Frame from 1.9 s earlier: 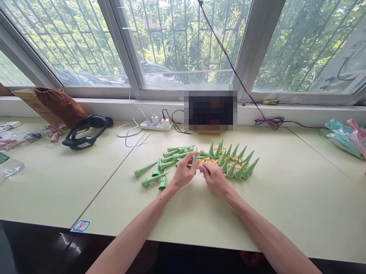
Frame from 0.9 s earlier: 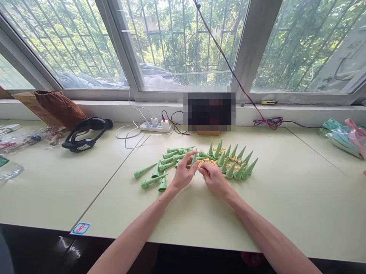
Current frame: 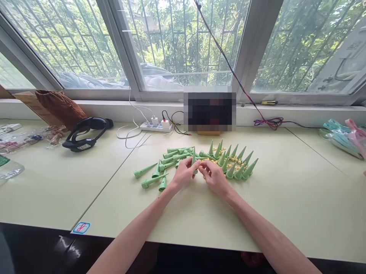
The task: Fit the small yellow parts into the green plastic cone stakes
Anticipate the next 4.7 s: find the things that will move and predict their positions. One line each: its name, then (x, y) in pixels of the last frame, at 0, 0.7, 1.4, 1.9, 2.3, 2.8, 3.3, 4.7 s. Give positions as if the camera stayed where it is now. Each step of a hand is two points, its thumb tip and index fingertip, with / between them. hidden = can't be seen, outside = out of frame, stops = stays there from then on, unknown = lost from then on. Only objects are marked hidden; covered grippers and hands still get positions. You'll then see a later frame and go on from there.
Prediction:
left hand: (201, 160)/(197, 168) (201, 162)/(198, 169) (198, 158)/(196, 167) (195, 155)/(200, 166) (197, 158)/(202, 165) (200, 159)/(200, 168) stops
right hand: (200, 167)/(198, 169) (201, 167)/(203, 177) (200, 168)/(201, 177) (199, 169)/(201, 176) (196, 171)/(201, 177) (199, 169)/(201, 176) (201, 167)/(203, 176) (201, 167)/(205, 177)

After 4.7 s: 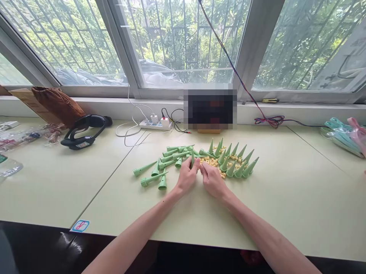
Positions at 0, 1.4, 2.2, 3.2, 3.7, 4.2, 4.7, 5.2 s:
green plastic cone stake: (193, 161) (192, 159) (193, 160) (191, 169) (194, 174) (196, 175) (198, 175) (199, 172)
small yellow plastic valve: (201, 164) (200, 163) (200, 164) (197, 162) (201, 162) (200, 167) (199, 171) (198, 176)
left hand: (200, 159)/(197, 167) (199, 158)/(196, 167) (199, 159)/(196, 167) (194, 154)/(198, 164) (199, 156)/(201, 170) (201, 157)/(200, 171) (203, 158)/(201, 172) (195, 154)/(199, 166)
right hand: (201, 166)/(204, 175) (200, 166)/(203, 175) (200, 165)/(203, 176) (206, 159)/(210, 170) (200, 151)/(198, 155) (200, 153)/(201, 159) (199, 153)/(200, 160) (202, 156)/(204, 163)

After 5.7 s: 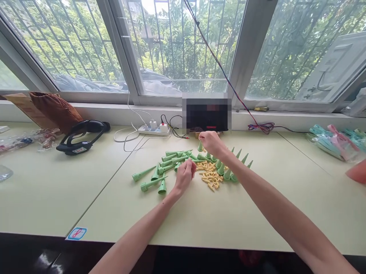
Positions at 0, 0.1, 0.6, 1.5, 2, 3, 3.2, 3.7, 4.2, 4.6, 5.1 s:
green plastic cone stake: (203, 158) (203, 158) (203, 158) (199, 158) (198, 161) (196, 166) (194, 171) (193, 164) stops
left hand: (192, 158)/(196, 168) (194, 160)/(197, 171) (197, 162)/(199, 175) (198, 163)/(199, 175) (199, 164)/(199, 177) (198, 162)/(192, 171) (198, 163)/(192, 171) (193, 158)/(194, 165) stops
right hand: (202, 138)/(200, 144) (203, 140)/(201, 144) (205, 145)/(201, 147) (199, 156)/(200, 159) (199, 159)/(200, 161) (195, 175)/(197, 177) (194, 176)/(195, 178) (204, 166)/(201, 167) (205, 172)/(200, 173) (205, 173)/(199, 173) (202, 173)/(201, 174)

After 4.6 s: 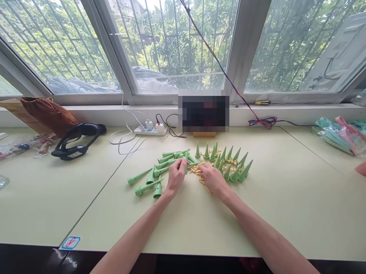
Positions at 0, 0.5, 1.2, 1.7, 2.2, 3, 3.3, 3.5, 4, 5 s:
green plastic cone stake: (186, 165) (189, 165) (189, 167) (190, 168) (190, 168) (191, 169) stops
left hand: (187, 159)/(188, 166) (189, 159)/(191, 168) (190, 160)/(191, 168) (191, 160)/(190, 169) (191, 161)/(190, 170) (191, 162)/(191, 170) (191, 163)/(191, 170) (192, 163)/(191, 171) (192, 163)/(191, 171) (195, 166)/(194, 173)
right hand: (204, 174)/(198, 173) (201, 173)/(200, 175) (203, 171)/(199, 174) (199, 168)/(195, 170) (198, 169)/(194, 169) (197, 170)/(195, 171) (196, 171)/(197, 174) (197, 171)/(198, 176) (197, 169)/(203, 180) (198, 170)/(204, 180)

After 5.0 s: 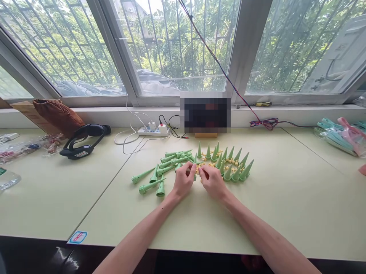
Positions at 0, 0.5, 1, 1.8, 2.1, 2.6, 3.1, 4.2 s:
right hand: (200, 169)/(206, 179) (198, 170)/(195, 167) (198, 171)/(195, 175) (198, 170)/(197, 176) (196, 173)/(193, 170) (197, 171)/(197, 175) (200, 169)/(206, 179) (198, 171)/(201, 181)

